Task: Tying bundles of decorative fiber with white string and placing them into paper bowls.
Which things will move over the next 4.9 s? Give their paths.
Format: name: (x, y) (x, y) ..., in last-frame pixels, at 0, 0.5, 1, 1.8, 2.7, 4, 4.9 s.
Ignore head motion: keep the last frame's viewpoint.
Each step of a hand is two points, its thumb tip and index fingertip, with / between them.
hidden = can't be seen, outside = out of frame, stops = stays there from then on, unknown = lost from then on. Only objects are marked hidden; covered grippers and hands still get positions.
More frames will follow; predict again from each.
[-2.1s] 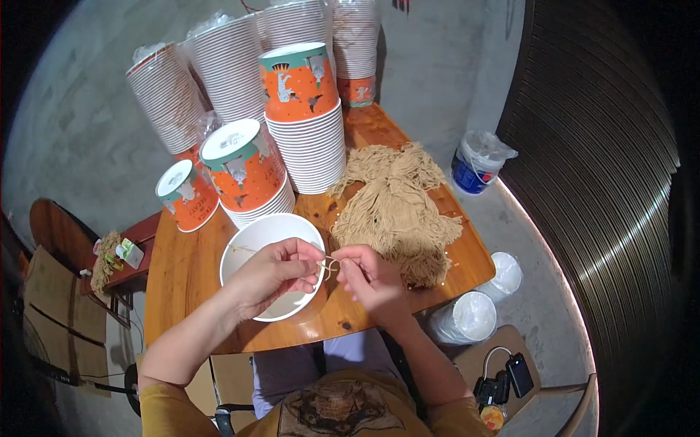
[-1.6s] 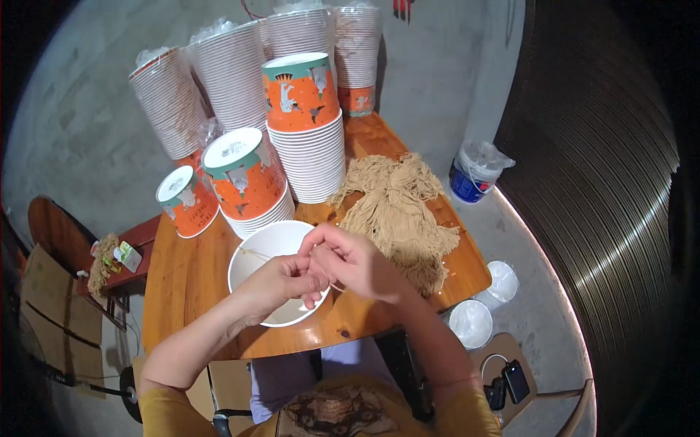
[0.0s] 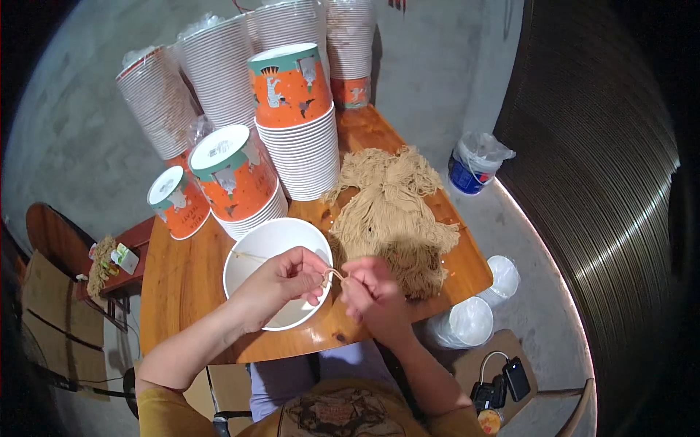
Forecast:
left hand: (321, 278)/(324, 273) (323, 283)/(326, 266) (321, 282)/(318, 276) (322, 280)/(318, 272) (326, 278)/(325, 252) (326, 278)/(325, 275) (324, 280)/(326, 282)

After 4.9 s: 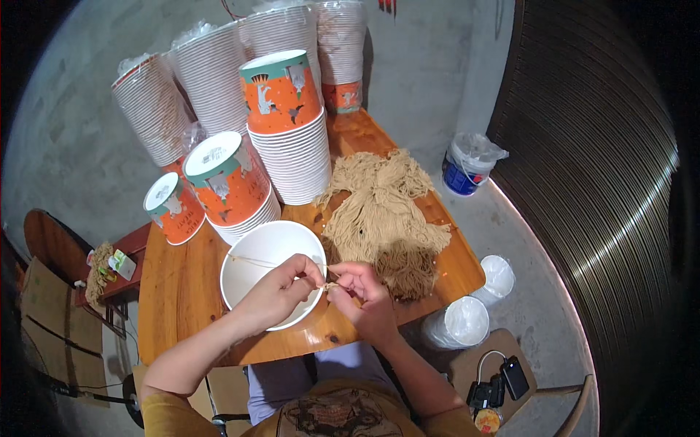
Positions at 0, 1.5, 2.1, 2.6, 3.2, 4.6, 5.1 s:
orange paper bucket with white interior: (273, 274) (275, 274) (271, 271) (276, 265) (271, 259) (166, 183) (159, 198)
tan twine strand: (327, 284) (328, 280) (324, 267) (287, 240) (278, 247) hidden (200, 216)
left hand: (316, 281)/(318, 283) (317, 287)/(311, 283) (304, 319)/(291, 302) (252, 309)/(259, 300) (269, 298)/(262, 296) (134, 267)/(137, 258) (212, 247)/(194, 228)
right hand: (333, 287)/(336, 273) (330, 292)/(335, 282) (345, 299)/(348, 284) (281, 271)/(286, 265) (278, 247)/(286, 244) (186, 202)/(185, 209) (190, 197)/(183, 175)

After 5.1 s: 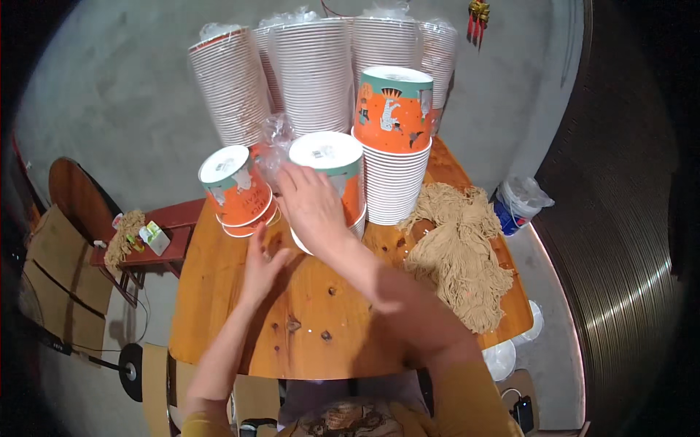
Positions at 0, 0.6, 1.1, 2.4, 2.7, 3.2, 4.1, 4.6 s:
orange paper bucket with white interior: (329, 178) (311, 181) (344, 150) (350, 276) stops
tan twine strand: hidden hidden hidden (409, 311) (389, 321) (404, 333) (357, 351) (396, 305)
left hand: (281, 251)/(261, 227) (331, 237)/(279, 209) (287, 244)/(263, 208) (342, 369)/(337, 343) (313, 380)/(311, 368) (329, 385)/(318, 387) (359, 365)/(349, 360) (349, 326)/(358, 311)
right hand: (279, 198)/(276, 172) (297, 182)/(297, 170) (434, 172)/(440, 173) (355, 372)/(356, 364) (333, 386)/(334, 377) (360, 383)/(363, 380) (360, 357)/(362, 353) (369, 324)/(378, 322)

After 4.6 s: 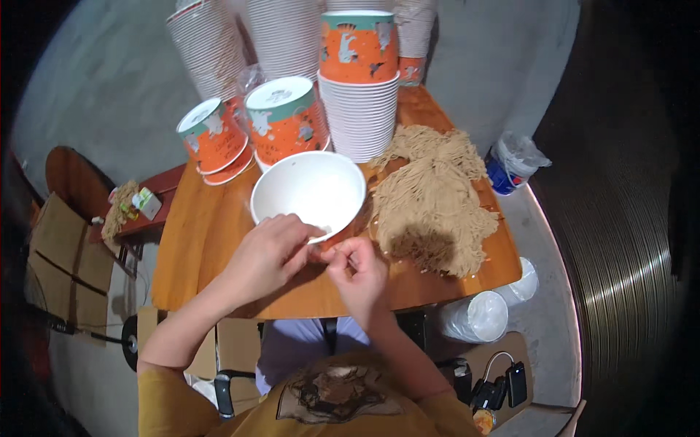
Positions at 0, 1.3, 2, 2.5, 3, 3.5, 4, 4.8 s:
orange paper bucket with white interior: (310, 200) (310, 200) (308, 198) (302, 200) (300, 201) (289, 208) (289, 208) (282, 218)
tan twine strand: (359, 234) (390, 222) (379, 240) (369, 226) (360, 218) (342, 234) (325, 213) (335, 205)
left hand: (305, 252)/(314, 236) (423, 269)/(422, 256) (302, 245)/(321, 214) (318, 244)/(332, 227) (324, 230)/(332, 227) (327, 228)/(321, 228) (313, 210)/(320, 189) (332, 223)/(329, 221)
right hand: (331, 254)/(340, 252) (427, 269)/(424, 266) (388, 264)/(394, 262) (333, 249)/(343, 243) (333, 239)/(341, 234) (346, 237)/(348, 230) (326, 215)/(323, 218) (337, 212)/(325, 212)

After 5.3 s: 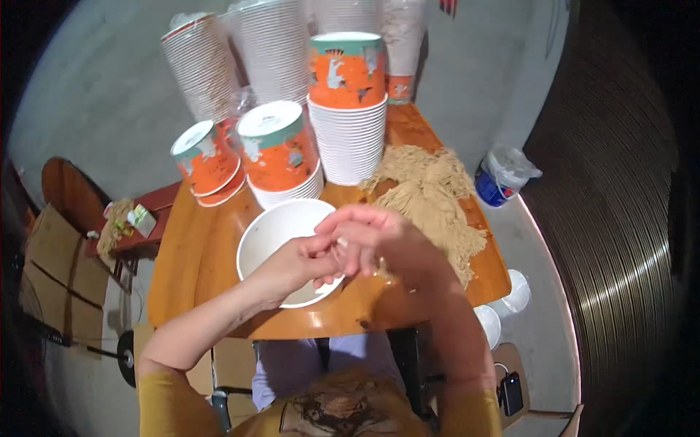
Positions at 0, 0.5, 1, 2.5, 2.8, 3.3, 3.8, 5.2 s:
orange paper bucket with white interior: (291, 252) (301, 251) (327, 254) (303, 250) (308, 249) stops
tan twine strand: (366, 269) (362, 252) (369, 276) (345, 275) (339, 270) (355, 266) (364, 268) (358, 267)
left hand: (341, 264)/(344, 266) (346, 259)/(348, 264) (325, 263)/(322, 269) (343, 263)/(343, 269) (344, 260)/(349, 260) (349, 275)/(346, 258) (346, 268)/(350, 251) (353, 267)/(350, 244)
right hand: (340, 230)/(321, 235) (376, 248)/(370, 241) (443, 297)/(449, 286) (347, 280)/(358, 273) (330, 282)/(341, 278) (362, 267)/(364, 254) (358, 269)/(361, 261) (362, 268)/(364, 267)

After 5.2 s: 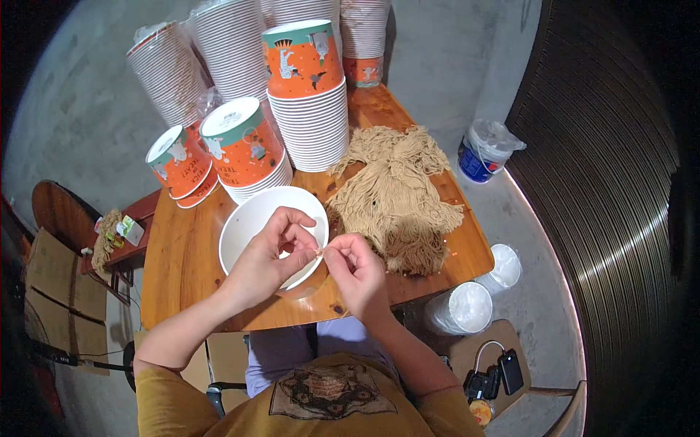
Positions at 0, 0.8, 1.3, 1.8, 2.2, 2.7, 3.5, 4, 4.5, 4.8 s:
tan twine strand: (322, 251) (326, 250) (327, 255) (327, 258) (326, 261) (330, 266) (334, 267) (331, 264) (321, 264) (319, 265)
left hand: (316, 252)/(311, 229) (317, 252)/(313, 223) (319, 252)/(320, 227) (312, 259)/(314, 251) (309, 261)/(309, 256) (311, 262)/(308, 256) (311, 260)/(305, 257) (308, 258)/(303, 254) (306, 256)/(302, 252) (301, 260)/(290, 247)
right hand: (328, 252)/(329, 251) (329, 252)/(333, 245) (332, 254)/(333, 248) (333, 260)/(335, 258) (334, 265)/(339, 262) (328, 269)/(334, 258) (332, 271)/(343, 260) (340, 269)/(342, 269) (328, 270)/(329, 266) (332, 279)/(335, 274)

